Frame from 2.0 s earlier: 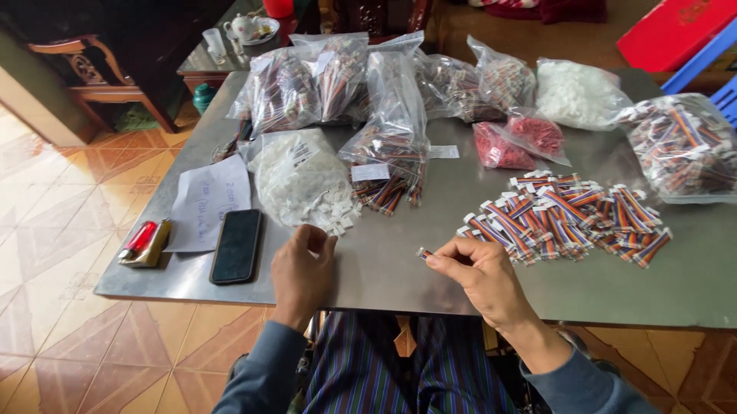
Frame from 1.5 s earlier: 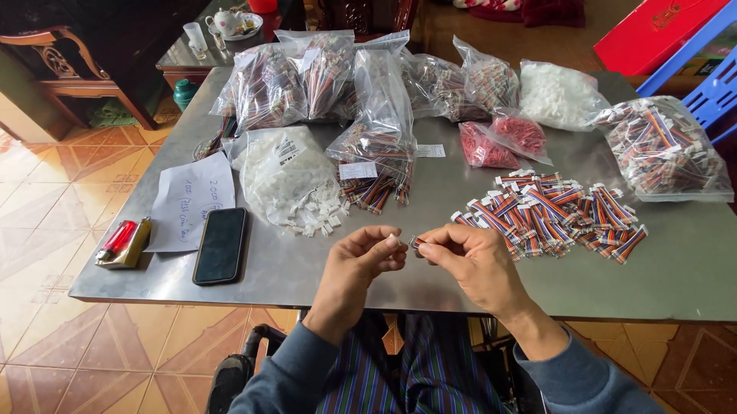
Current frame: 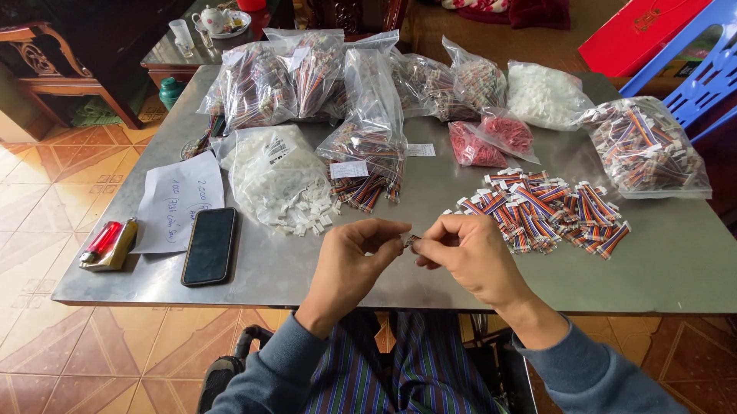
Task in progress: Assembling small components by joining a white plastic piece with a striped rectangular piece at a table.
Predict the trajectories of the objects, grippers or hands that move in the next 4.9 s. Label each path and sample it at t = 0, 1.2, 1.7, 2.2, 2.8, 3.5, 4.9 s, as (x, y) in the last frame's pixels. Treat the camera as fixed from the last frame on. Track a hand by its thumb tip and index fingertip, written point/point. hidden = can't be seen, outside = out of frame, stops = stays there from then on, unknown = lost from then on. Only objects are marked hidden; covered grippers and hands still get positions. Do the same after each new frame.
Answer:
striped ribbon cable: (416, 240) (408, 239) (404, 244) (401, 252) stops
small white plastic connector: (407, 238) (400, 238) (398, 243) (396, 251) (393, 259) hidden hidden
left hand: (403, 242)/(407, 228) (395, 240)/(400, 226) (398, 232)/(406, 236) (400, 248)/(407, 257) (386, 249)/(395, 265) (392, 248)/(401, 261) (392, 246)/(397, 260)
right hand: (413, 247)/(419, 257) (411, 241)/(408, 250) (406, 248)/(402, 263) (405, 255)/(400, 270) (398, 261)/(397, 264) (394, 259)/(392, 270) (397, 261)/(397, 271)

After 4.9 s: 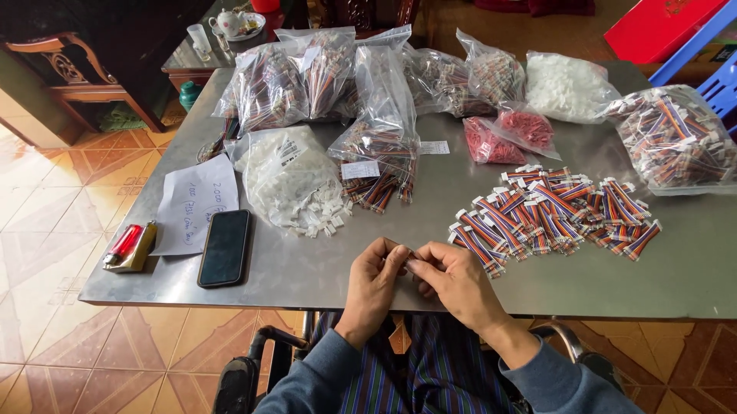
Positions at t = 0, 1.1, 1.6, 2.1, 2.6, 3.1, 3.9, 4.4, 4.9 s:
striped ribbon cable: hidden (400, 214) (416, 244) (412, 281) (423, 293) (426, 290) (417, 256) (417, 249) (419, 249)
left hand: (403, 247)/(409, 260) (400, 240)/(388, 228) (414, 269)/(396, 251) (407, 256)/(407, 258) (409, 266)/(403, 269) (411, 265)/(410, 272) (335, 234)/(322, 232) (394, 248)/(397, 240) (405, 243)/(411, 236)
right hand: (408, 262)/(409, 272) (415, 237)/(415, 237) (411, 248)/(410, 245) (399, 264)/(399, 272) (407, 273)/(418, 288) (411, 274)/(421, 288) (413, 259)/(417, 268) (418, 250)/(420, 263) (423, 253)/(424, 262)

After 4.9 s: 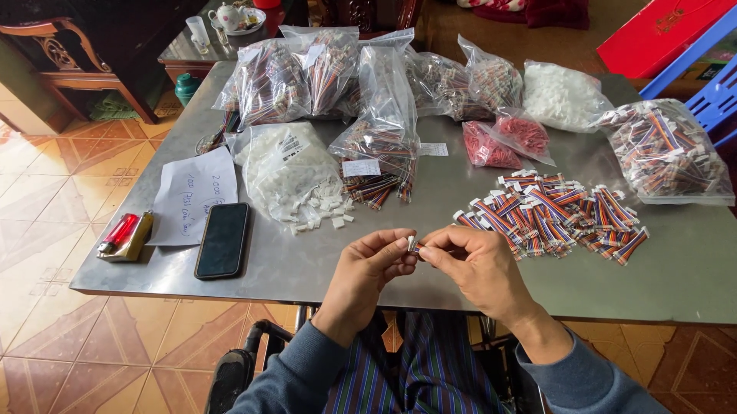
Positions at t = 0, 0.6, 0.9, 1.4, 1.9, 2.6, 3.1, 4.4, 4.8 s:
striped ribbon cable: (420, 247) (424, 255) (431, 255) (431, 248) (430, 246) (433, 245) (433, 247) (421, 277) (418, 268)
small white plastic connector: (410, 243) (416, 250) (422, 251) (423, 245) (422, 244) (419, 241) (415, 240) (404, 261) (414, 251)
left hand: (407, 241)/(412, 235) (413, 248)/(417, 241) (419, 256)/(422, 241) (421, 249)/(424, 235) (418, 247)/(423, 234) (414, 243)/(419, 232) (409, 244)/(413, 234) (402, 252)/(406, 265) (410, 250)/(414, 262)
right hand: (424, 251)/(425, 261) (424, 255)/(428, 269) (425, 256)/(433, 269) (434, 244)/(436, 259) (431, 250)/(432, 259) (422, 251)/(425, 261) (422, 256)/(425, 261) (408, 257)/(405, 267) (412, 259)/(409, 267)

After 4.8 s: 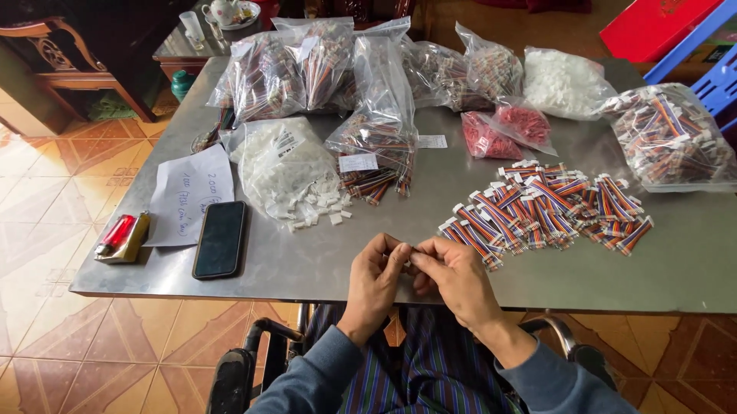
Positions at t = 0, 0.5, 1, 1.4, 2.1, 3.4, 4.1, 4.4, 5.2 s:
striped ribbon cable: (415, 263) (442, 257) (459, 239) (455, 231) (455, 231) (455, 231) hidden hidden hidden
small white plastic connector: (411, 246) (423, 235) (446, 222) (445, 223) (444, 226) (444, 226) hidden hidden hidden
striped ribbon cable: hidden hidden (385, 205) (414, 219) (410, 260) (401, 259) (427, 246) (425, 240) (417, 236)
left hand: (408, 245)/(412, 256) (357, 195)/(358, 187) (385, 226)/(377, 213) (415, 252)/(398, 230) (403, 247)/(399, 233) (395, 252)/(394, 261) (348, 218)/(347, 210) (360, 214)/(364, 209) (401, 226)/(410, 217)
right hand: (410, 253)/(407, 262) (426, 241)/(424, 250) (454, 226)/(455, 223) (397, 246)/(399, 243) (402, 252)/(407, 263) (397, 264)/(395, 264) (423, 250)/(425, 254) (423, 243)/(424, 248) (422, 239)/(421, 247)

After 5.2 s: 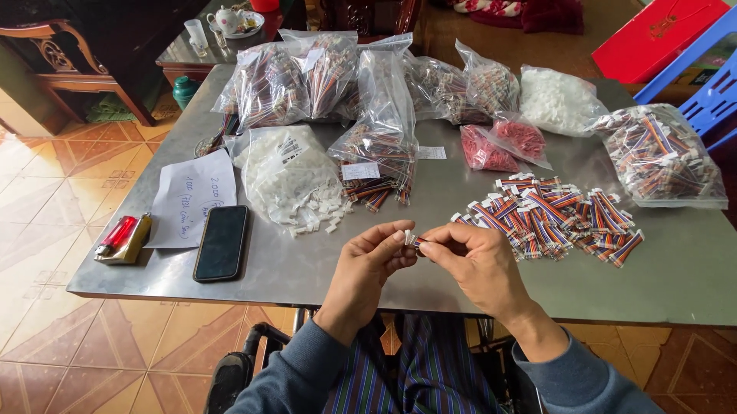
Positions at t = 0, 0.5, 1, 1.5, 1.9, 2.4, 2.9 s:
small white plastic connector: (409, 237) (412, 240) (417, 243) (421, 246) (418, 241) stops
left hand: (403, 234)/(412, 226) (406, 234)/(415, 231) (414, 241)/(415, 232) (420, 250)/(420, 233) (414, 244)/(419, 231) stops

